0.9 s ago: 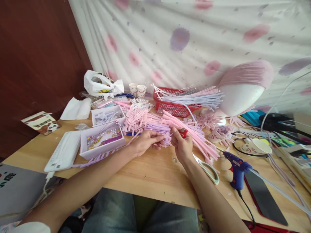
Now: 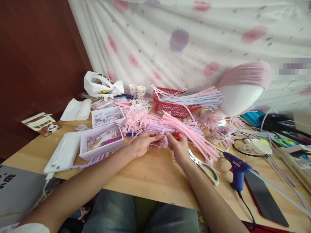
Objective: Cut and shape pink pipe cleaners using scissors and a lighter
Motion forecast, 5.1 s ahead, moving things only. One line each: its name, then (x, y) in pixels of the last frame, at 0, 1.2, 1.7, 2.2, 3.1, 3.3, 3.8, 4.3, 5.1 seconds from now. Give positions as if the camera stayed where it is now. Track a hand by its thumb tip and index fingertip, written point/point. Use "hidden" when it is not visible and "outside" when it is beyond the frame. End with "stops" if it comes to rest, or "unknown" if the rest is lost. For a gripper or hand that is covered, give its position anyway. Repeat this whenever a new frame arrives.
red and clear lighter: (177, 137) (171, 138) hidden hidden (178, 138) (179, 137) (179, 136) (183, 138) (181, 136)
short pink pipe cleaner piece: (164, 134) (164, 132) (165, 134) (164, 135) (164, 134) (165, 134) (165, 135) (164, 137) (154, 128)
left hand: (165, 137)/(163, 139) (164, 133)/(162, 133) (165, 135)/(160, 134) (165, 135)/(160, 135) (165, 135)/(160, 135) (166, 135)/(161, 136) (164, 135)/(163, 138) (162, 134)/(163, 137) (157, 129)/(156, 136)

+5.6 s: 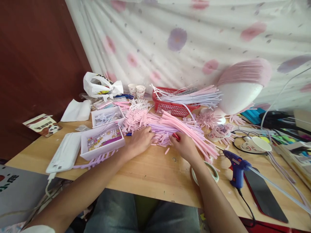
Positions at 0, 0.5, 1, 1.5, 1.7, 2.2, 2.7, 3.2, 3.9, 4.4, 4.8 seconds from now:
red and clear lighter: (177, 138) (179, 155) (179, 158) (178, 162) stops
short pink pipe cleaner piece: (154, 132) (157, 131) (156, 130) (152, 125) (157, 130) (161, 133) (163, 134) (162, 135) (140, 119) stops
left hand: (156, 139)/(154, 139) (158, 132)/(158, 135) (161, 130)/(157, 132) (155, 127)/(154, 121) (160, 131)/(159, 126) (164, 135)/(162, 130) (165, 136)/(162, 131) (164, 136)/(163, 131) (160, 145)/(165, 147) stops
right hand: (172, 138)/(177, 144) (178, 153)/(179, 153) (164, 140)/(166, 145) (166, 137)/(166, 142) (166, 136)/(166, 140) (163, 136)/(162, 140) (162, 137)/(161, 142) (161, 138)/(160, 142) (140, 119)/(140, 120) stops

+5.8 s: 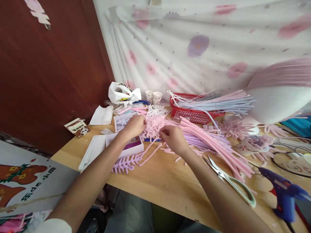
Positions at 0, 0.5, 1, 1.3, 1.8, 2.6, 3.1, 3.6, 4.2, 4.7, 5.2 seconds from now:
left hand: (144, 127)/(146, 127) (142, 130)/(146, 129) (142, 127)/(146, 130) (143, 128)/(147, 131) (144, 127)/(147, 131) (143, 127)/(147, 130) (144, 128)/(147, 130) (144, 127)/(146, 131) (154, 125)/(155, 128) (168, 152)/(169, 154) (173, 141)/(173, 145)
right hand: (161, 134)/(159, 137) (153, 132)/(150, 132) (154, 133)/(150, 132) (154, 132)/(149, 132) (153, 130)/(148, 131) (154, 131)/(151, 132) (153, 131)/(151, 132) (155, 132)/(152, 132) (159, 130)/(157, 131) (189, 155)/(187, 158) (197, 128)/(195, 128)

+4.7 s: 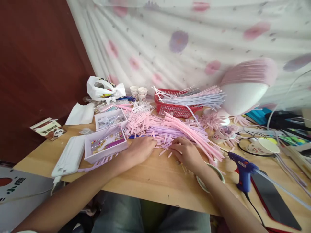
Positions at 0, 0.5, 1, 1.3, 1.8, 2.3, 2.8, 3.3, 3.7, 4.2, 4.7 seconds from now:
long pink pipe cleaner: hidden hidden hidden (192, 132) (203, 123) (215, 155) (184, 182) (180, 175) (181, 176) (179, 178) (201, 141)
short pink pipe cleaner piece: hidden hidden hidden hidden (153, 124) (159, 128) (165, 132) (167, 132) (166, 134) (165, 134) (168, 135)
left hand: (153, 147)/(153, 149) (157, 136)/(157, 140) (164, 137)/(166, 140) (155, 131)/(157, 133) (152, 125)/(155, 125) (166, 138)/(163, 140) (168, 132)/(167, 135) (170, 132)/(167, 125) (170, 134)/(169, 127) (168, 133)/(167, 128) (168, 140)/(172, 138)
right hand: (171, 147)/(170, 151) (180, 122)/(178, 122) (183, 120)/(180, 121) (182, 124)/(178, 124) (196, 110)/(193, 108) (197, 116)/(198, 108) (179, 146)/(178, 151) (170, 143)/(170, 149) (169, 143)/(168, 150) (169, 143)/(168, 148) (173, 136)/(170, 140)

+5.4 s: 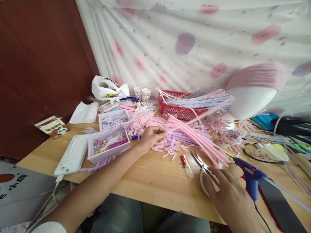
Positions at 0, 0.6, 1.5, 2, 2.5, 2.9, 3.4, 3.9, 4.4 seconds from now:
scissors with pale green and white handles: (206, 170) (208, 170) (177, 154) (179, 154) (179, 157) (177, 158) (207, 159) (207, 174) (205, 176)
long pink pipe cleaner: (190, 122) (177, 102) (187, 114) (194, 122) (197, 129) (190, 135) (191, 135) (191, 135) (193, 133)
short pink pipe cleaner piece: (166, 133) (165, 132) (169, 137) (169, 139) (170, 143) (170, 144) (163, 138) (163, 138) (165, 139)
left hand: (168, 135)/(167, 136) (170, 134)/(166, 133) (171, 139)/(169, 139) (170, 141)/(170, 141) (172, 146)/(173, 146) (172, 147)/(172, 148) (169, 136)/(168, 135) (167, 135)/(166, 135) (169, 138)/(168, 136)
right hand: (206, 173)/(205, 168) (211, 177)/(215, 170) (166, 156)/(169, 144) (173, 155)/(167, 147) (173, 158)/(169, 156) (170, 155)/(168, 158) (197, 160)/(196, 156) (211, 178)/(204, 173) (183, 141)/(188, 152)

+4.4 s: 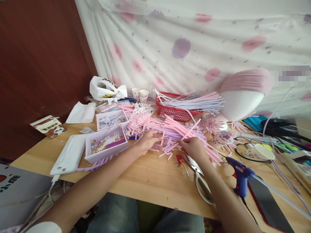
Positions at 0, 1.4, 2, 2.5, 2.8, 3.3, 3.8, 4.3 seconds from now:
scissors with pale green and white handles: (199, 173) (201, 172) (206, 178) (193, 162) (178, 151) stops
long pink pipe cleaner: (189, 133) (172, 121) (171, 121) (175, 123) (178, 121) (183, 124) (185, 126) (173, 130)
short pink pipe cleaner piece: (162, 138) (162, 141) (160, 142) (161, 143) (162, 143) (161, 146) stops
left hand: (166, 138)/(165, 135) (167, 141)/(165, 138) (164, 141)/(164, 138) (168, 143)/(165, 139) (169, 143)/(166, 140) (167, 146)/(167, 143) stops
right hand: (179, 141)/(184, 151) (203, 171)/(198, 164) (209, 190)/(207, 177) (183, 165)/(186, 155) (168, 151)/(172, 149) (167, 153)/(165, 151) (169, 153)/(165, 151) (169, 152)/(167, 155)

